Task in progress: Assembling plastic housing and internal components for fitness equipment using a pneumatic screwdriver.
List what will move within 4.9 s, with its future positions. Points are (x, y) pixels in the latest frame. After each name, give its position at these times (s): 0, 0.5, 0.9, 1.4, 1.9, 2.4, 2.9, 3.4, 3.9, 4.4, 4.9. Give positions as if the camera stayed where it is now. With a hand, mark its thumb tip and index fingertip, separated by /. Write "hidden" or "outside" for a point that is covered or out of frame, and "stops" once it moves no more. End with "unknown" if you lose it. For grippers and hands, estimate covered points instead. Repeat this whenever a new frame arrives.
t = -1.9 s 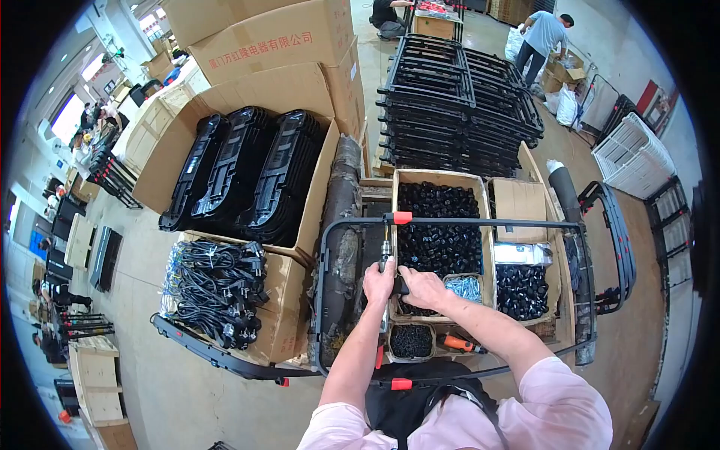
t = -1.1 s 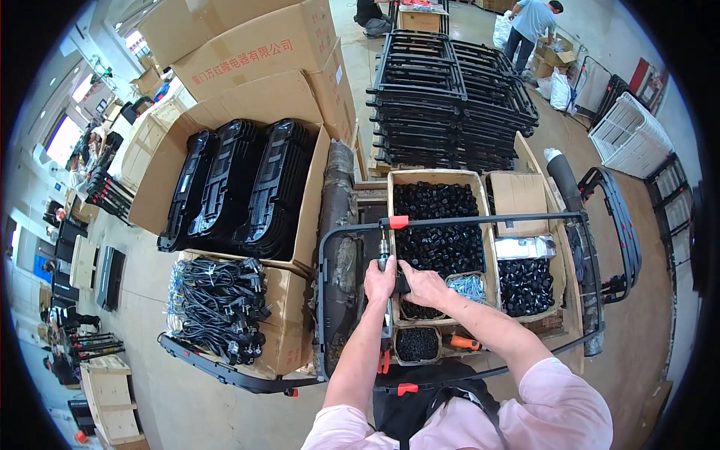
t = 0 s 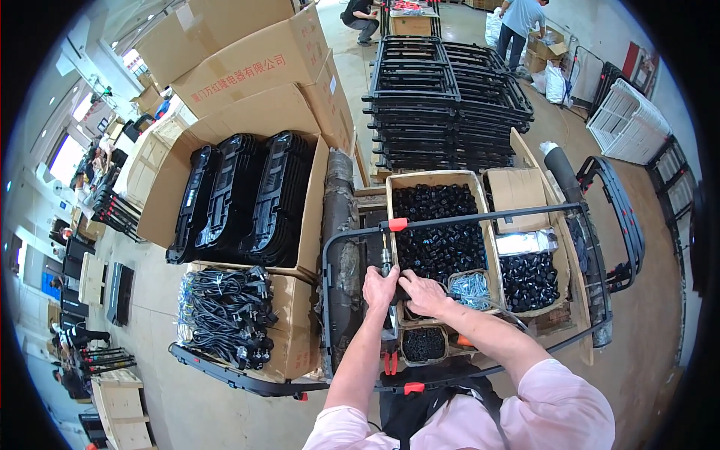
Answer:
pneumatic screwdriver: (388, 268) (401, 270) (404, 271) (404, 268) (403, 265) (403, 266) (404, 270) (414, 307) (412, 418) (399, 409) (398, 409)
left hand: (397, 267)/(378, 273) (410, 268)/(391, 273) (412, 266)/(393, 272) (412, 263)/(392, 266) (411, 259)/(391, 262) (412, 262)/(392, 264) (413, 265)/(393, 269) (420, 304)/(405, 307) (423, 416)/(417, 417) (406, 405)/(403, 408) (405, 406)/(401, 408)
right hand: (409, 302)/(405, 285) (419, 303)/(420, 276) (421, 300)/(422, 274) (419, 299)/(421, 270) (420, 294)/(421, 266) (418, 297)/(414, 276) (418, 300)/(415, 280) (435, 344)/(430, 319) (434, 440)/(431, 422) (414, 435)/(416, 416) (411, 436)/(415, 416)

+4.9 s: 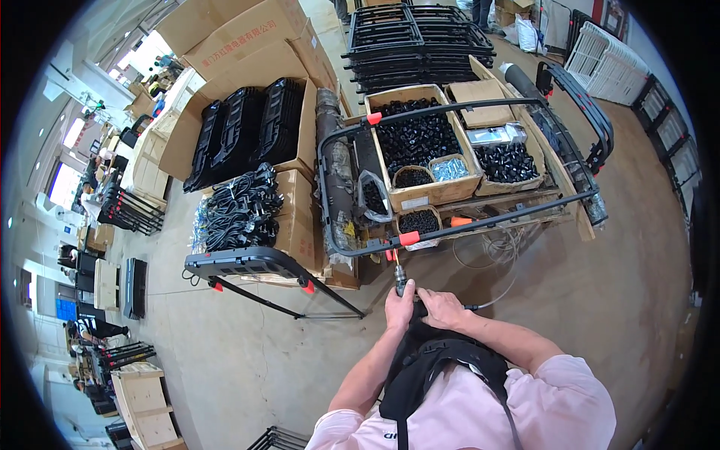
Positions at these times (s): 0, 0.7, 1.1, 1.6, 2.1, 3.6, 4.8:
pneumatic screwdriver: (404, 288) (401, 281) (398, 278) (399, 282) (410, 284) (411, 275) (512, 257)
left hand: (410, 281)/(407, 292) (408, 276)/(404, 287) (407, 272)/(403, 282) (408, 277)/(403, 287) (420, 279)/(415, 290) (423, 270)/(417, 281) (492, 246)/(490, 244)
right hand: (423, 320)/(422, 293) (422, 313)/(422, 288) (422, 308)/(417, 289) (421, 314)/(418, 296) (433, 316)/(432, 295) (435, 306)/(431, 289) (515, 271)/(522, 255)

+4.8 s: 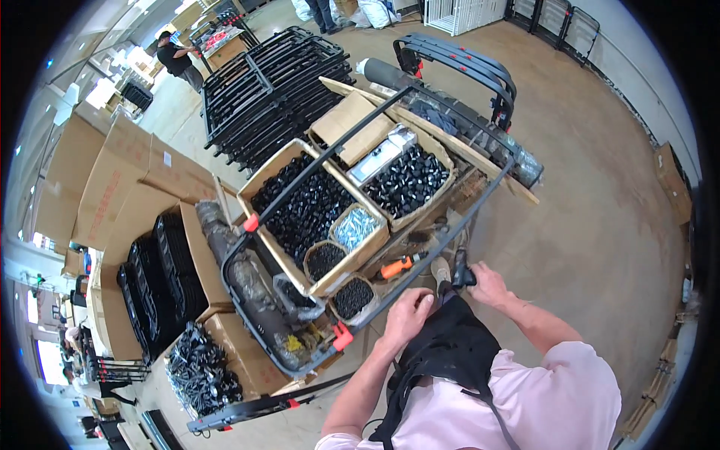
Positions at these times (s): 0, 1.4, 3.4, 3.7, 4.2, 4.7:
pneumatic screwdriver: (461, 270) hidden (470, 211) stops
black metal frame with red clips: (321, 159) (355, 127) (366, 102) (365, 105) (361, 105) (356, 108)
left hand: (430, 298)/(428, 293) (395, 99)/(392, 99) (402, 88)/(403, 84) (405, 89)/(405, 87) stops
right hand: (470, 289)/(470, 267) (429, 198)/(427, 199) (520, 170)/(522, 163) (515, 163)/(522, 161) (518, 166)/(531, 165) (531, 171)/(530, 171)

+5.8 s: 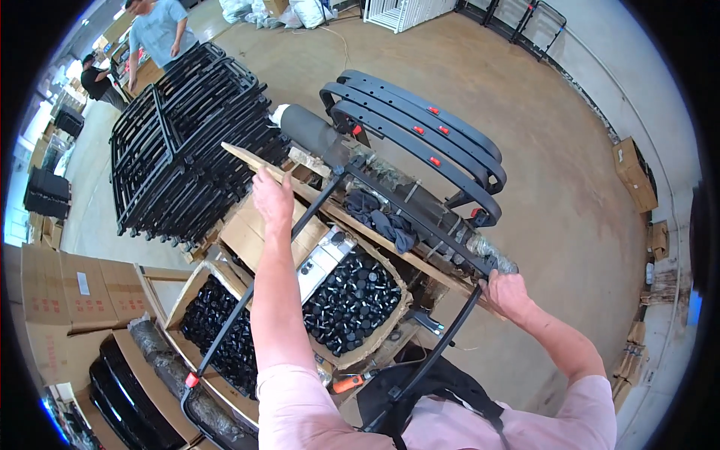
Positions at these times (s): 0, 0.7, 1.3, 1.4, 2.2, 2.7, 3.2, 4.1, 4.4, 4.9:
left hand: (313, 171)/(287, 158) (334, 303)/(333, 297) (369, 413)/(367, 411) (369, 411)/(367, 409) (367, 404)/(366, 403) stops
right hand: (484, 282)/(498, 285) (410, 212)/(406, 207) (353, 154)/(356, 152) (351, 152)/(354, 152) (339, 153)/(352, 141) (353, 166)/(355, 146) (360, 162)/(361, 148) (349, 151)/(356, 141) (345, 153)/(356, 143) (342, 155)/(352, 148)

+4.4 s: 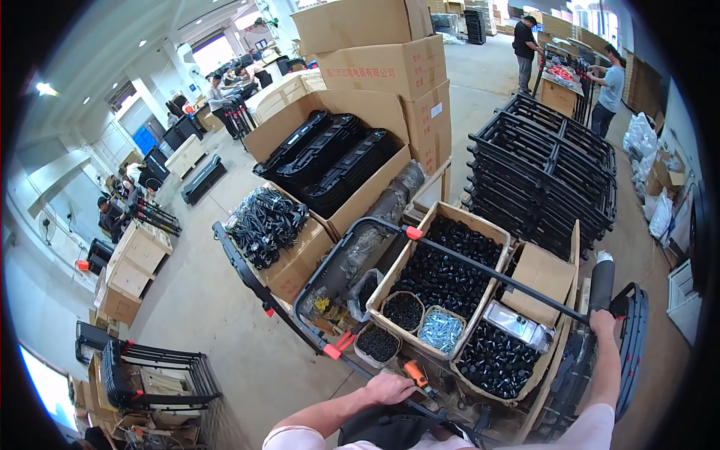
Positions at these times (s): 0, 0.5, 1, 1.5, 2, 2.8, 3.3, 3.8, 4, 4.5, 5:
black power cord with colored wire ends: hidden hidden hidden hidden hidden (251, 205) (352, 284) (409, 347) (407, 363) (355, 367) (373, 431)
left hand: (416, 390)/(411, 388) (414, 390)/(406, 389) (363, 324)/(359, 326) (251, 228)/(249, 230) (245, 215)/(245, 222) (249, 214)/(255, 200) (342, 305)/(347, 314) (382, 352)/(376, 367) (378, 368)/(371, 382) (361, 347)/(362, 330) (360, 391)/(386, 386)
right hand: (594, 314)/(600, 319) (592, 313)/(596, 318) (593, 313)/(599, 320) (530, 382)/(538, 385) (469, 386)/(479, 392) (374, 310)/(387, 311) (375, 245)/(368, 248) (504, 289)/(493, 288) (541, 305)/(533, 302) (469, 366)/(444, 370) (382, 432)/outside

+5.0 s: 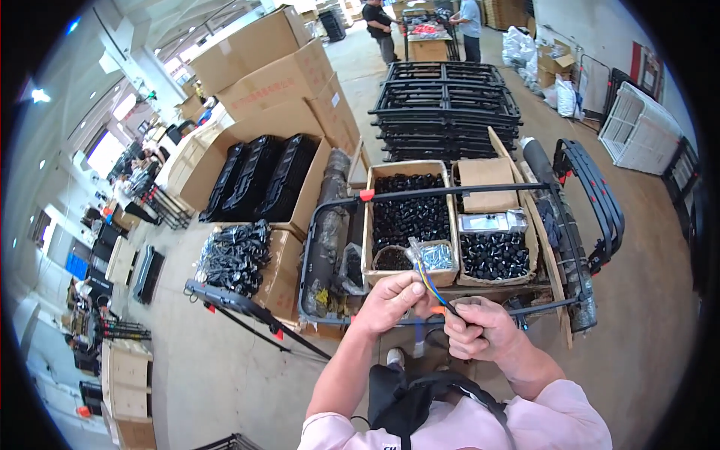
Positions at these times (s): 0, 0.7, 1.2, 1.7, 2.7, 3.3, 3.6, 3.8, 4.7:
black power cord with colored wire ends: (452, 312) (399, 353) (357, 355) (351, 355) (346, 358) (340, 356) stops
left hand: (417, 286)/(431, 277) (371, 323)/(377, 313) (341, 334)/(339, 316) (341, 340)/(349, 336) (334, 338)/(343, 341) (334, 333)/(340, 338) (334, 331)/(340, 334) (334, 329)/(343, 332) (347, 366)/(350, 365)
right hand: (461, 302)/(462, 328) (401, 345)/(410, 360) (359, 352)/(363, 364) (348, 351)/(351, 363) (347, 356)/(348, 365) (341, 354)/(341, 363) (342, 351)/(343, 361) (342, 350)/(342, 359) (335, 333)/(331, 338)

